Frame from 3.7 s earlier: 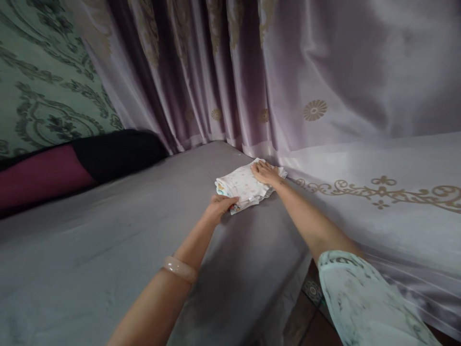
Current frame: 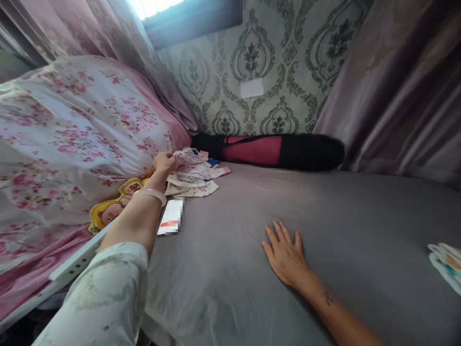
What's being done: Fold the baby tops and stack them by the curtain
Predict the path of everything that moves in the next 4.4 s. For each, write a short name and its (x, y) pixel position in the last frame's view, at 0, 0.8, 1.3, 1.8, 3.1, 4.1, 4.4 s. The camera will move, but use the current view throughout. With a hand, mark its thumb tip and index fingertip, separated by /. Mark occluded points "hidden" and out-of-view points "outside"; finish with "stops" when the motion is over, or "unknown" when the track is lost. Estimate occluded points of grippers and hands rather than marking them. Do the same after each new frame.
pink and white heart-print baby top: (187, 158) (254, 190) (286, 217) (328, 228) (311, 241) (322, 224) (322, 195)
left hand: (178, 155)/(177, 156) (266, 175)/(267, 176) (309, 193)/(308, 195) (305, 205)/(309, 198) unknown
right hand: (265, 242)/(266, 227) (282, 227)/(278, 212) (302, 221)/(290, 223) (395, 210)/(377, 210) (333, 221)/(330, 226) (387, 207)/(376, 210) (435, 147)/(435, 153)

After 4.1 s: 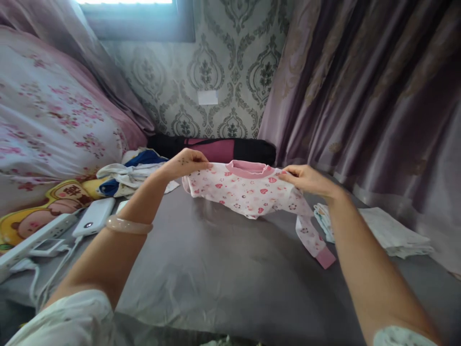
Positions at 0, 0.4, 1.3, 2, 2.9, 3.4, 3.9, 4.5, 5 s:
pink and white heart-print baby top: (246, 190) (243, 170) (245, 161) (232, 222) (232, 230) (230, 215) (230, 218) (232, 213) (235, 216)
left hand: (213, 167)/(209, 169) (205, 133)/(203, 134) (211, 130)/(210, 133) (203, 147)/(202, 149) (214, 182)/(213, 183) (214, 175)/(213, 177) (232, 182)/(233, 182) (233, 186)/(233, 180) (261, 187)/(264, 189)
right hand: (277, 176)/(278, 181) (291, 142)/(295, 146) (283, 130)/(288, 139) (281, 160)/(282, 165) (260, 186)/(261, 188) (256, 179)/(258, 180) (240, 184)/(241, 180) (276, 183)/(276, 188) (295, 209)/(294, 210)

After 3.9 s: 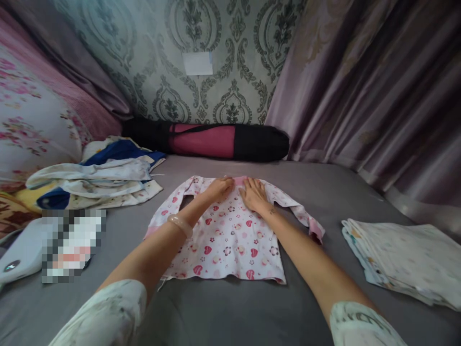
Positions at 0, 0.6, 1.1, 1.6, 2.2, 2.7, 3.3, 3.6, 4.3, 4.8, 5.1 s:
pink and white heart-print baby top: (229, 233) (232, 228) (235, 231) (231, 222) (227, 222) (228, 222) (229, 224) (227, 222) (234, 225) (223, 224) (224, 225)
left hand: (232, 187)/(233, 184) (232, 191)/(233, 181) (270, 194)/(273, 194) (274, 199)/(273, 190) (269, 196)/(270, 189) (276, 200)/(271, 188) (276, 204)/(272, 187) (278, 204)/(270, 188) unknown
right hand: (242, 189)/(244, 182) (293, 192)/(292, 197) (319, 229)/(316, 229) (350, 196)/(340, 193) (339, 207)/(338, 203) unknown

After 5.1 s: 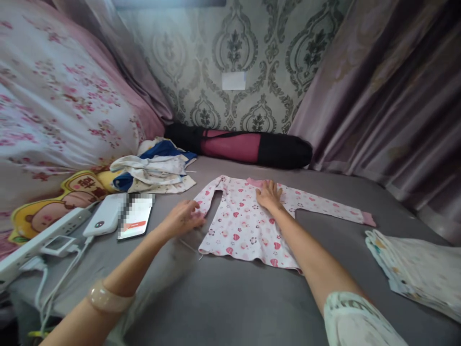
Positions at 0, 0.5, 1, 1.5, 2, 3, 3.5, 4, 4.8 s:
pink and white heart-print baby top: (246, 221) (252, 219) stops
left hand: (202, 218)/(197, 211) (186, 189)/(182, 193) (173, 163)/(173, 164) (188, 169)/(179, 165) (210, 219)/(204, 222) (210, 240)/(204, 231) (220, 214)/(213, 216) unknown
right hand: (257, 188)/(262, 182) (228, 182)/(225, 179) (221, 183)/(223, 179) (217, 184)/(222, 178) (290, 218)/(288, 223) (301, 263)/(315, 273) (298, 224)/(301, 236) (292, 218)/(295, 219) (300, 223)/(296, 219)

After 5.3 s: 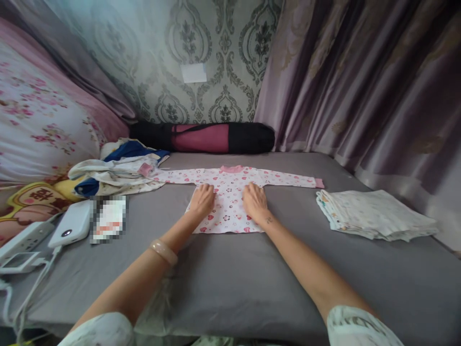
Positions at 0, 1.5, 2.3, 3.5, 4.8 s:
left hand: (214, 194)/(213, 191) (231, 230)/(230, 214) (217, 196)/(214, 195) (219, 194)/(212, 185) (219, 194)/(212, 185)
right hand: (246, 193)/(245, 189) (236, 227)/(234, 212) (240, 193)/(244, 190) (234, 173)/(238, 167) (251, 177)/(257, 172)

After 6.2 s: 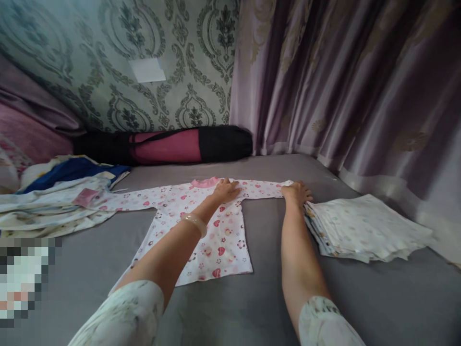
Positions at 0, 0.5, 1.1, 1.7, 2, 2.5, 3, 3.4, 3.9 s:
left hand: (240, 189)/(238, 184) (248, 196)/(239, 180) (249, 198)/(238, 178) (184, 189)/(183, 187) (183, 189)/(184, 185) (179, 181)/(184, 180) (184, 192)/(185, 181) (181, 192)/(185, 185) (179, 193)/(184, 186)
right hand: (287, 188)/(297, 185) (286, 174)/(285, 172) (254, 162)/(255, 160) (222, 176)/(223, 175) (201, 188)/(209, 180) (185, 188)/(188, 174) (214, 181)/(209, 177) (226, 189)/(230, 179) (224, 189)/(233, 180)

